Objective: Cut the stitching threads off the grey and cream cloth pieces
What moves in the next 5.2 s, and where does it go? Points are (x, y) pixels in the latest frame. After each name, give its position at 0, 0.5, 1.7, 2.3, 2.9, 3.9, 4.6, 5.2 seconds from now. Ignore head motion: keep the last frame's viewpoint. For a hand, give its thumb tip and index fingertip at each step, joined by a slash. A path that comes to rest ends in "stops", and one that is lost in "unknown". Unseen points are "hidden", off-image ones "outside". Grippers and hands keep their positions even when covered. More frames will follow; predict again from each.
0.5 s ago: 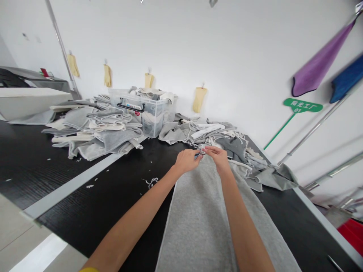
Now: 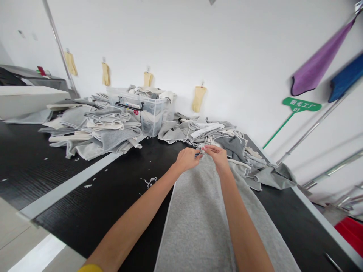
blue thread snips: (198, 154) (198, 154) (197, 154) (193, 156) (153, 207) (171, 235) (216, 189) (256, 194)
large light grey cloth with cream hem: (209, 213) (208, 213) (208, 214) (208, 214) (212, 228) (221, 225) (223, 234) (234, 240)
white thread scrap: hidden hidden (198, 148) (199, 147) (164, 154) (150, 170) stops
left hand: (201, 156)/(201, 154) (201, 156)/(200, 156) (199, 155)/(197, 154) (196, 158)/(193, 155) (158, 209)/(162, 198) (177, 237)/(180, 223) (224, 191)/(220, 184) (262, 189)/(264, 201)
right hand: (203, 148)/(205, 146) (203, 149)/(205, 147) (203, 148)/(204, 146) (205, 147)/(206, 145) (162, 153)/(163, 151) (250, 172)/(254, 173) (262, 179)/(260, 181) (270, 192)/(265, 196)

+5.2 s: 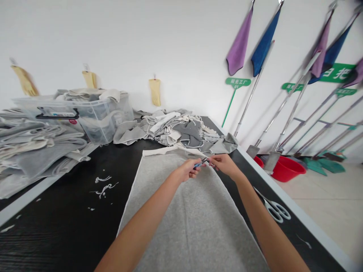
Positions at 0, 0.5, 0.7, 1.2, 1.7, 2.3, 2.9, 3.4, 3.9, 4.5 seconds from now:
blue thread snips: (200, 164) (202, 169) (203, 170) (204, 172) (207, 171) (168, 209) outside outside outside outside
large light grey cloth with cream hem: (186, 208) (186, 211) (185, 212) stops
white thread scrap: hidden hidden hidden (215, 169) (214, 171) (206, 159) (94, 181) hidden hidden hidden
left hand: (203, 158)/(206, 167) (205, 164)/(209, 172) (206, 165)/(210, 173) (208, 165)/(210, 172) (211, 166)/(210, 171) (170, 175)/(170, 190) outside outside outside outside
right hand: (209, 159)/(208, 163) (214, 164)/(214, 165) (213, 166)/(214, 167) (212, 168)/(214, 169) (212, 169)/(213, 171) (204, 156)/(205, 156) (99, 182)/(97, 176) (144, 165)/(146, 163) (99, 177)/(99, 176) (94, 185)/(86, 192)

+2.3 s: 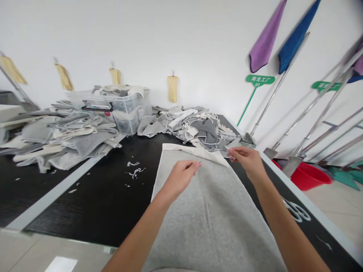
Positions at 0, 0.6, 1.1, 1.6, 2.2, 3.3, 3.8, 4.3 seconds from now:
blue thread snips: (194, 193) (114, 260) (129, 265) (115, 269) (113, 265) outside (144, 259) (145, 263)
white thread scrap: (229, 155) (129, 164) hidden hidden hidden hidden hidden hidden
left hand: (200, 164)/(199, 176) (115, 261)/(132, 244) (127, 267)/(143, 250) (114, 269)/(137, 252) (110, 269)/(132, 253) outside/(112, 263) outside/(146, 237) (137, 261)/(149, 249)
right hand: (227, 152)/(226, 152) (133, 165)/(131, 161) (171, 155)/(172, 154) (133, 161)/(133, 161) (130, 167)/(124, 172) (215, 175)/(213, 167) (197, 159)/(195, 146) (194, 156)/(193, 156)

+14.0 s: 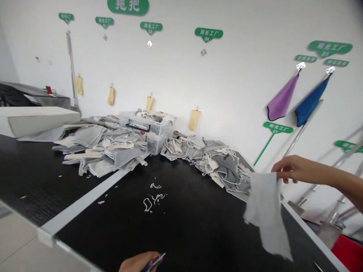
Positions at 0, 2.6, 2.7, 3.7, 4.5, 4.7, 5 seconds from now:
blue thread snips: hidden hidden hidden (250, 230) (273, 238) (280, 243) (274, 241)
dark grey cloth with white stitching: (228, 168) (287, 195) (296, 210) outside outside outside outside
right hand: (273, 175)/(272, 178) (281, 163)/(284, 169) (282, 173)/(283, 180) (290, 247)/(288, 248) outside/(290, 259) outside/(295, 248) outside/(298, 255)

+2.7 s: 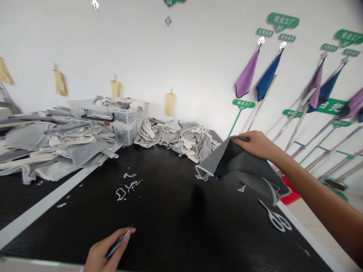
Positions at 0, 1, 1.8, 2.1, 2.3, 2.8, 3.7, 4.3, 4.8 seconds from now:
blue thread snips: hidden (196, 191) (215, 192) (219, 193) (215, 193) (202, 215) (181, 210) (160, 210) (146, 223)
dark grey cloth with white stitching: (241, 166) (226, 232) (224, 255) (222, 250) (219, 246) (244, 248) (220, 223) (208, 213) (211, 212)
right hand: (232, 139)/(234, 145) (234, 194)/(234, 195) (228, 218)/(226, 202) (223, 213)/(231, 194) (242, 207)/(234, 198) (256, 182)/(244, 190) (214, 154)/(215, 163) (185, 180)/(183, 179) (182, 198)/(178, 191)

